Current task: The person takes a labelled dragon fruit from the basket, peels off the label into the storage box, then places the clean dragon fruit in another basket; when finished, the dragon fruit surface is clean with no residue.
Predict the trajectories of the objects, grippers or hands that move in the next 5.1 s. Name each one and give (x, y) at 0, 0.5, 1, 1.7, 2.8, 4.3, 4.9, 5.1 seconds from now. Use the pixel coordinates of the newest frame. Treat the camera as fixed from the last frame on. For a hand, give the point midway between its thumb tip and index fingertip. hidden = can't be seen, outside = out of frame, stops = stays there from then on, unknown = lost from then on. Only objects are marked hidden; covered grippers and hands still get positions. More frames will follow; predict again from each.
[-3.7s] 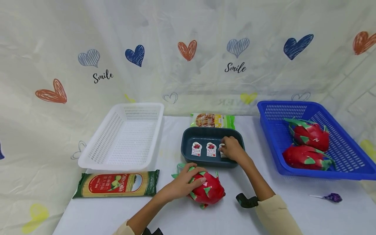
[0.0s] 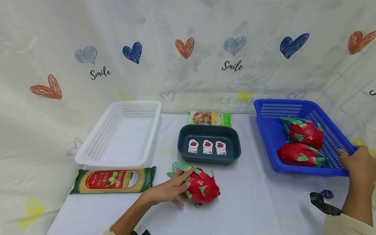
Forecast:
red dragon fruit with green tips: (200, 187) (201, 188) (202, 189) (195, 197) (268, 126) (283, 128) (282, 130) (282, 130)
left hand: (199, 178) (206, 179) (208, 181) (202, 186) (275, 114) (295, 118) (291, 125) (291, 126)

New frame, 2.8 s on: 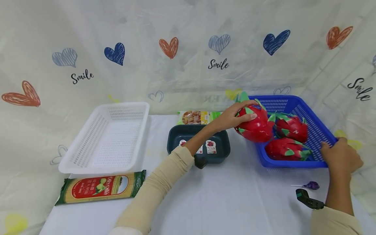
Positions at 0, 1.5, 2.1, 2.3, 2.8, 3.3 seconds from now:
red dragon fruit with green tips: (254, 123) (270, 123) stops
left hand: (261, 111) (281, 113) (277, 121) (278, 122) (277, 121) (273, 121)

